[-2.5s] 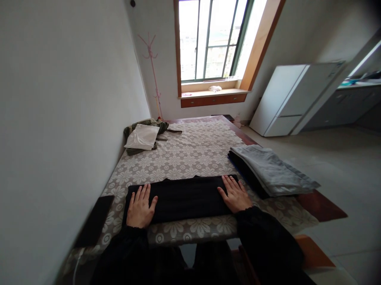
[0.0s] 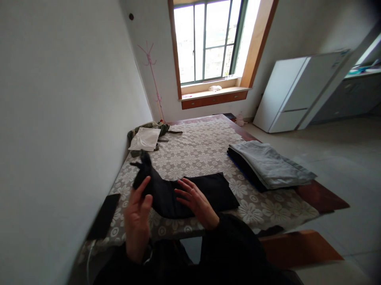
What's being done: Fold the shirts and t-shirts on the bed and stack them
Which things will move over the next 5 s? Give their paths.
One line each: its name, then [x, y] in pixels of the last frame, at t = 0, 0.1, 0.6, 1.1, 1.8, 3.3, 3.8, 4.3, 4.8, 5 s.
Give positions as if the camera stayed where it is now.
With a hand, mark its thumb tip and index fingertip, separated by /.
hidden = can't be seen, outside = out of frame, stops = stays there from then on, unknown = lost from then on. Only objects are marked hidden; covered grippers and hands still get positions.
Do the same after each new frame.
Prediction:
black shirt: [182, 198] [191, 188] [199, 193] [202, 193] [204, 193] [203, 194] [205, 194] [200, 193] stops
left hand: [162, 194]/[161, 178] [191, 203]/[189, 183] [185, 219]/[197, 203] [175, 222]/[191, 205] [176, 223]/[194, 207] [180, 205]/[179, 192] [195, 190]/[190, 177] stops
right hand: [195, 189]/[184, 180] [210, 177]/[191, 175] [212, 189]/[212, 180] [220, 187]/[218, 180] [227, 192]/[221, 173] [225, 190]/[226, 186] [225, 190]/[226, 182] [200, 191]/[195, 177] [201, 189]/[202, 175] [207, 186]/[207, 174]

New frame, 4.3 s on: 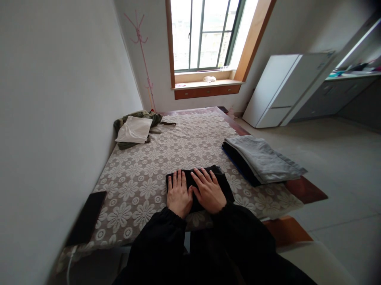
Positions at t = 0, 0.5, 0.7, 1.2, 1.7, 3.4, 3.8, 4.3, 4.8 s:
black shirt: [196, 188] [196, 188] [196, 188] [195, 189] [197, 190] [248, 128] [258, 144] [259, 147] [261, 149]
left hand: [190, 188]/[185, 172] [190, 187]/[185, 172] [190, 189]/[186, 172] [178, 184]/[171, 172] [177, 186]/[171, 177] [181, 190]/[179, 185] [182, 192]/[183, 188] stops
right hand: [196, 187]/[191, 172] [197, 184]/[197, 169] [202, 181]/[203, 168] [214, 178]/[213, 167] [218, 183]/[221, 171] [265, 119]/[265, 113] [268, 153]/[267, 147] [276, 154]/[277, 149] [272, 161]/[270, 154]

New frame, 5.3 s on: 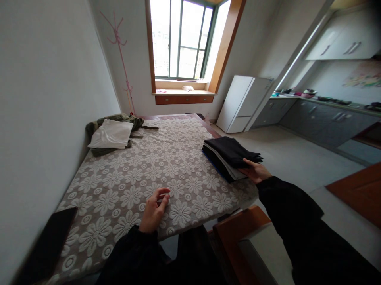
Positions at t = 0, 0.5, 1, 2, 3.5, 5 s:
black shirt: [232, 150] [232, 150] [231, 150] [221, 151] stops
right hand: [242, 161]/[244, 158] [244, 160]/[253, 153] [251, 158]/[255, 153] [211, 143]/[208, 143] [206, 140]/[206, 137] [207, 148]/[206, 144]

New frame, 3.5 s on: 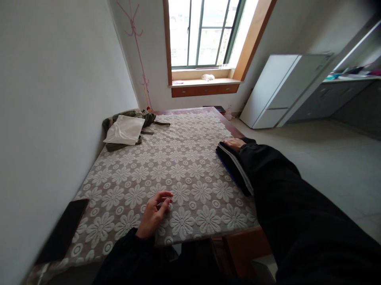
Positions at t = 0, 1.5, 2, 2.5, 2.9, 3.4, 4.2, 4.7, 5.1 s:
right hand: [222, 140]/[223, 137] [223, 148]/[222, 144] unknown

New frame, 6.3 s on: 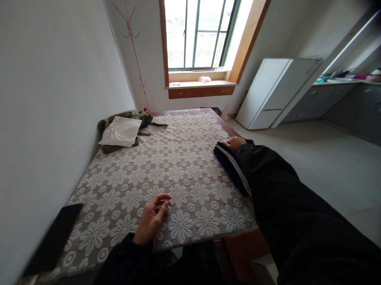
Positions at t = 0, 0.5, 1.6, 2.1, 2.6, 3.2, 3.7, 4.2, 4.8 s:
white t-shirt with dark print: [121, 131] [121, 131] [121, 131] [122, 129] [124, 130] [131, 242] [129, 239] [135, 284] [121, 275]
left hand: [169, 203]/[171, 199] [169, 204]/[171, 200] [153, 177]/[155, 174] [132, 148]/[132, 143] [121, 126]/[120, 115] [148, 206]/[150, 195] [138, 259]/[135, 248] [96, 236]/[97, 226] [110, 241]/[122, 222]
right hand: [223, 143]/[226, 146] [226, 145]/[227, 149] [170, 175]/[171, 178] [170, 176]/[172, 178] [171, 175]/[170, 176] [165, 254]/[160, 240] outside/[166, 275] [204, 249]/[204, 259] [166, 210]/[167, 217]

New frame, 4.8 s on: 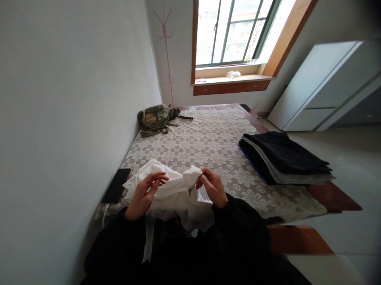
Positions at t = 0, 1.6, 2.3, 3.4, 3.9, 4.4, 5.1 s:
white t-shirt with dark print: [173, 196] [221, 232] [196, 181] [196, 184] [198, 204] [197, 191] [196, 191]
left hand: [160, 183]/[166, 175] [107, 128]/[109, 130] [165, 187]/[163, 180] [150, 215]/[147, 216] unknown
right hand: [198, 174]/[198, 180] [340, 152]/[327, 141] [224, 185]/[221, 176] [251, 218]/[252, 220] [284, 240]/[283, 245] [259, 212]/[265, 219] [228, 142]/[228, 144]

